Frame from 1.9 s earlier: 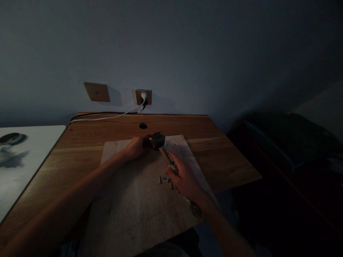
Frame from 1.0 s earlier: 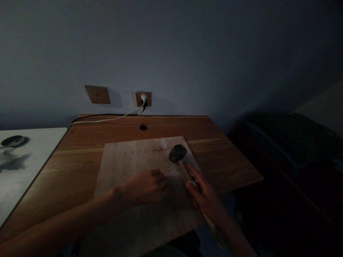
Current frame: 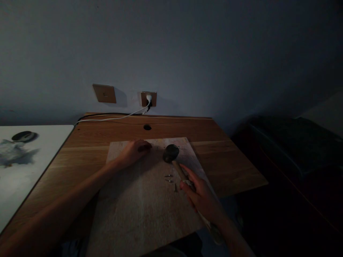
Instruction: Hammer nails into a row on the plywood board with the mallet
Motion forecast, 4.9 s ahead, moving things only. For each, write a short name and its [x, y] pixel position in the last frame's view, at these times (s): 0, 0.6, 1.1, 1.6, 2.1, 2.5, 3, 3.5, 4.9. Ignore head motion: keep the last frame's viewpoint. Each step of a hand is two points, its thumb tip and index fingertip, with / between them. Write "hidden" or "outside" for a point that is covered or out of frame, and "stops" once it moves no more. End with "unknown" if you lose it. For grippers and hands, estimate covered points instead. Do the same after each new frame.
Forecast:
mallet with pale handle: [185, 180] [181, 176] [180, 175] [170, 168] [170, 167] [180, 173] [195, 185] [191, 186] [162, 168]
left hand: [146, 150]/[151, 149] [145, 150]/[151, 150] [146, 150]/[152, 150] [144, 150]/[151, 143] [143, 151]/[152, 143] [151, 154]/[156, 148] [168, 180]/[169, 182] [141, 149]/[144, 149] [137, 152]/[145, 142]
right hand: [181, 181]/[178, 166] [176, 179]/[173, 163] [176, 178]/[173, 162] [165, 171]/[162, 155] [164, 169]/[162, 153] [175, 174]/[173, 158] [189, 182]/[187, 168] [186, 185]/[183, 169] [157, 171]/[154, 155]

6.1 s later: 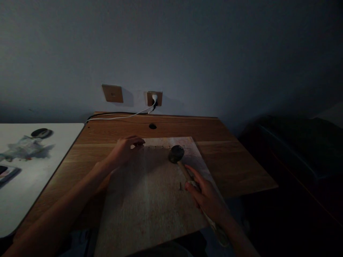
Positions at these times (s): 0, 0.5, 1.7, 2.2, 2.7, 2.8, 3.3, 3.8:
mallet with pale handle: [192, 181] [178, 179] [158, 165] [196, 184] [194, 185] [189, 184] [162, 169] [149, 164]
small metal nail: [181, 186] hidden hidden hidden [153, 153] [139, 147] hidden hidden
left hand: [141, 145]/[144, 145] [140, 149]/[144, 149] [138, 150]/[144, 139] [184, 196]/[183, 195] [150, 157]/[154, 158] [137, 148]/[141, 149] [134, 150]/[138, 149] [132, 152]/[136, 142]
right hand: [186, 182]/[183, 167] [175, 179]/[171, 163] [157, 167]/[153, 152] [192, 182]/[188, 167] [189, 185]/[186, 170] [184, 185]/[181, 169] [160, 171]/[157, 155] [150, 167]/[146, 151]

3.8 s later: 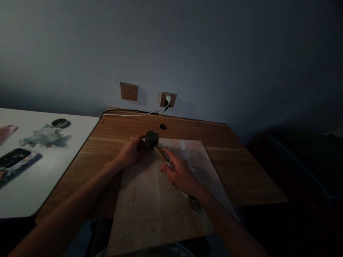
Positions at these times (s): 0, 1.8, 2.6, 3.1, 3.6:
mallet with pale handle: [167, 163] [180, 211] stops
plywood board: [169, 191] [169, 191] [233, 169] [222, 171] hidden
left hand: [144, 149]/[147, 140] [128, 203]/[141, 184] [204, 188]/[206, 189] [205, 199]/[208, 187] unknown
right hand: [162, 165]/[158, 150] [227, 208]/[224, 196] [282, 196]/[285, 191] [278, 190]/[282, 186] [239, 197]/[233, 192]

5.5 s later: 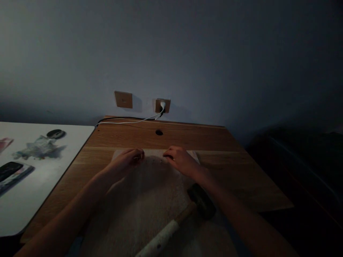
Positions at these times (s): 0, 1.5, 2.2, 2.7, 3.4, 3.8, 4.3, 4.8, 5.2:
mallet with pale handle: [176, 223] [176, 223] [176, 223] [176, 223] [176, 223] [176, 223] [176, 223] [176, 223] [200, 220]
plywood board: [158, 204] [158, 204] [158, 204] [158, 204] [147, 202] [114, 189] [143, 190] [176, 203] [175, 201]
left hand: [143, 151]/[141, 156] [136, 153]/[140, 156] [148, 161]/[148, 165] [166, 184]/[171, 179] unknown
right hand: [166, 158]/[161, 159] [153, 161]/[152, 165] [141, 168]/[135, 167] [188, 171]/[182, 165] [204, 192]/[196, 185] [171, 187]/[166, 178] [196, 188]/[191, 179] [234, 209]/[227, 199] [200, 211]/[196, 218]

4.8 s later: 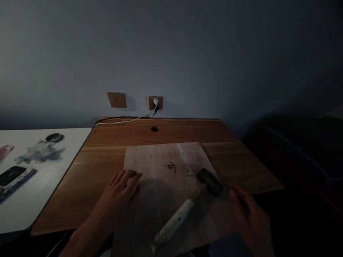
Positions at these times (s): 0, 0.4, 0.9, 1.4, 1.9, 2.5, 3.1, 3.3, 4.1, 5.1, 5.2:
mallet with pale handle: [188, 204] [193, 206] [238, 198] [229, 196] [224, 195] [229, 196] [216, 178] [216, 178] [211, 179] [214, 183] [214, 183]
left hand: [136, 186]/[143, 178] [161, 168]/[170, 168] [173, 155]/[179, 155] [186, 151]/[193, 151] [187, 152]/[192, 151] [188, 154]/[194, 149] [189, 154]/[194, 147] [188, 154]/[195, 146] [188, 154]/[193, 146] [181, 166]/[182, 163] [181, 159]/[184, 158]
right hand: [225, 193]/[220, 185] [192, 196]/[190, 203] [230, 193]/[237, 176] [220, 187]/[213, 180] [213, 183]/[208, 176] [217, 185]/[214, 177] [207, 171]/[203, 165] [206, 171]/[203, 164] [202, 172]/[199, 164] [205, 173]/[202, 170] [205, 174]/[202, 170]

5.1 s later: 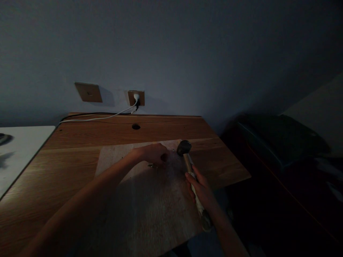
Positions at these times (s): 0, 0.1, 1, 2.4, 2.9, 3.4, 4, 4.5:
mallet with pale handle: [193, 180] [193, 180] [192, 180] [187, 188] [187, 187] [187, 187] [186, 186] [175, 180]
left hand: [162, 165]/[163, 163] [163, 158]/[166, 157] [163, 151]/[165, 151] [153, 163]/[153, 161] [152, 152]/[157, 155] [156, 152]/[159, 157] [158, 154]/[161, 151] [157, 154]/[163, 144]
right hand: [184, 172]/[182, 168] [184, 172]/[182, 168] [184, 172]/[182, 168] [179, 183]/[178, 174] [179, 182]/[178, 174] [179, 182]/[178, 174] [178, 182]/[176, 174] [167, 175]/[166, 166]

